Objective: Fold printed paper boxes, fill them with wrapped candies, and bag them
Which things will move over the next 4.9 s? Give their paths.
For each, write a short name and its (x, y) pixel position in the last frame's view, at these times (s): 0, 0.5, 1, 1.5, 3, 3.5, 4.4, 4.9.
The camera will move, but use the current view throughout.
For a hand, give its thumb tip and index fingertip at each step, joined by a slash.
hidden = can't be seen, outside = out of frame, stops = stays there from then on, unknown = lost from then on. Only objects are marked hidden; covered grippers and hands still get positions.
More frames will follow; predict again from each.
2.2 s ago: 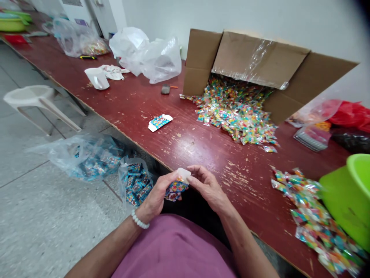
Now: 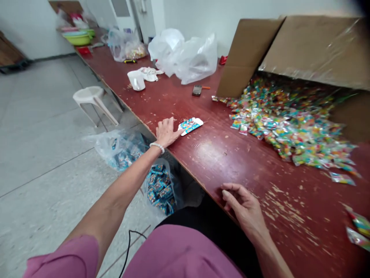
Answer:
blue printed paper box: (190, 125) (193, 124) (228, 196) (223, 205) (221, 218) (220, 213) (227, 212) (229, 206)
left hand: (183, 130)/(174, 120) (192, 131)/(187, 121) (227, 203)/(222, 191) (234, 225)/(228, 220) (222, 193)/(223, 195) (219, 182)/(228, 206) (229, 190)/(232, 195) (229, 179)/(231, 179)
right hand: (223, 191)/(222, 187) (224, 190)/(223, 187) (235, 183)/(231, 175) (229, 203)/(221, 182) (229, 196)/(225, 195) (225, 190)/(221, 191) (231, 193)/(226, 191) (236, 195)/(224, 188)

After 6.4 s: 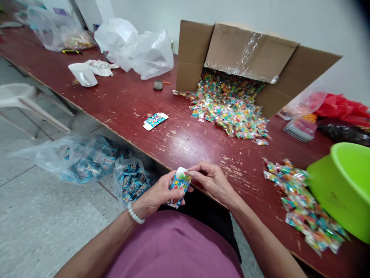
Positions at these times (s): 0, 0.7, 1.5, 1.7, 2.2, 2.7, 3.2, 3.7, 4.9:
blue printed paper box: (179, 188) (177, 187) (173, 188) (173, 187) (145, 180) hidden hidden hidden hidden
blue printed paper box: (156, 120) (156, 120) (156, 120) (156, 120) (156, 120) (156, 120) (158, 120) (177, 148) (181, 182)
left hand: (187, 192)/(186, 179) (178, 168)/(189, 178) (174, 161)/(188, 168) (175, 162)/(187, 172) (148, 166)/(156, 164) (139, 139)/(141, 133) (161, 127)/(154, 120) (176, 156)/(171, 142) (193, 197)/(194, 193)
right hand: (188, 172)/(188, 174) (191, 169)/(190, 168) (180, 176)/(178, 177) (180, 174)/(179, 176) (181, 177)/(177, 169) (189, 171)/(187, 169) (189, 170)/(187, 169) (191, 160)/(193, 154) (189, 179)/(195, 164)

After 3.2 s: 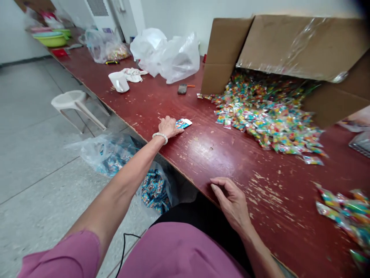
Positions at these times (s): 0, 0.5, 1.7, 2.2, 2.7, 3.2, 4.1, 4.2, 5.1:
blue printed paper box: (180, 124) (200, 158) (207, 206) (210, 192) (211, 203) (207, 209) (211, 207) (214, 205) (181, 191)
left hand: (183, 132)/(176, 125) (199, 167)/(194, 150) (222, 230)/(221, 220) (220, 204)/(214, 194) (214, 199)/(211, 180) (211, 193)/(210, 187) (213, 185)/(217, 183) (217, 189)/(219, 187) (184, 194)/(179, 188)
right hand: (214, 185)/(210, 184) (217, 176)/(219, 166) (216, 202)/(225, 185) (218, 190)/(214, 192) (221, 188)/(218, 185) (219, 192)/(217, 191) (220, 197)/(215, 198) (227, 187)/(222, 185) (245, 176)/(242, 167)

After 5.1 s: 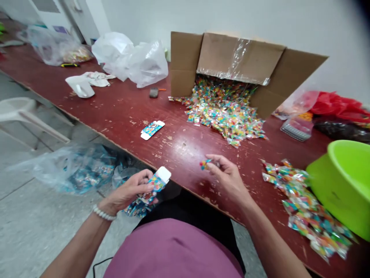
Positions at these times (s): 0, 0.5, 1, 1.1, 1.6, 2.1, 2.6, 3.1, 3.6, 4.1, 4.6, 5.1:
blue printed paper box: (154, 186) (176, 195) (174, 199) (173, 201) (171, 199) (170, 197) (169, 193) (170, 191) (170, 193) (171, 197) stops
wrapped colorful candy: (205, 164) (182, 183) hidden hidden hidden hidden hidden hidden hidden hidden hidden hidden
left hand: (157, 189)/(153, 186) (183, 203)/(186, 187) (175, 180)/(186, 186) (177, 182)/(186, 186) (173, 174)/(184, 181) (171, 173)/(181, 184) (168, 171)/(179, 181) (165, 170)/(179, 173) (167, 171)/(180, 180) (170, 173)/(184, 177) (171, 175)/(184, 184) (173, 176)/(181, 188)
right hand: (207, 162)/(206, 157) (186, 177)/(180, 174) (182, 187)/(179, 176) (178, 189)/(177, 182) (178, 186)/(177, 187) (175, 188)/(173, 187) (173, 187)/(178, 175) (175, 185)/(178, 182) (177, 186)/(176, 184) (176, 187)/(174, 188) (175, 183)/(176, 185) (174, 183)/(176, 187)

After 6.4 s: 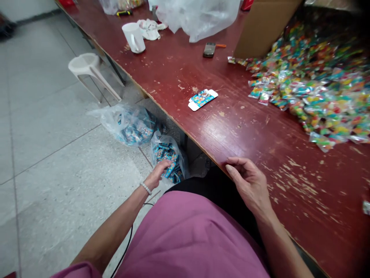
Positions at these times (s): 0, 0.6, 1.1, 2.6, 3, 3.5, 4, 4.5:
blue printed paper box: (202, 99) (202, 99) (208, 94) (242, 153) (237, 168) (227, 184) (227, 181) (229, 171)
left hand: (171, 164)/(171, 162) (201, 105)/(191, 91) (209, 104)/(202, 89) (254, 164)/(243, 151) (257, 181)/(251, 164) (238, 214)/(235, 202) (239, 205)/(233, 197) (246, 189)/(241, 185)
right hand: (228, 166)/(228, 161) (228, 163)/(226, 161) (231, 162)/(229, 160) (274, 160)/(280, 143) (271, 170)/(274, 161) (238, 188)/(240, 193) (236, 191)/(229, 176) (246, 173)/(240, 180)

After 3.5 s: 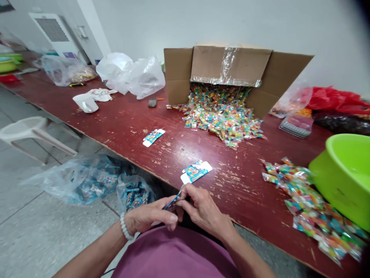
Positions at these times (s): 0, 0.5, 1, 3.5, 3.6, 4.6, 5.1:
blue printed paper box: (172, 202) (174, 199) (173, 190) (158, 218) (150, 223) (176, 196) (174, 201)
wrapped colorful candy: hidden hidden hidden (228, 146) (229, 150) (225, 154) (225, 154)
left hand: (179, 223)/(183, 215) (184, 216)/(183, 211) (185, 199)/(186, 197) (161, 218)/(164, 207) (153, 223)/(156, 215) (181, 202)/(183, 192) (176, 184)/(183, 190)
right hand: (180, 201)/(181, 205) (182, 204)/(173, 194) (182, 187)/(182, 193) (231, 146)/(232, 143) (232, 146)/(232, 143) (183, 182)/(182, 182) (178, 186)/(179, 180)

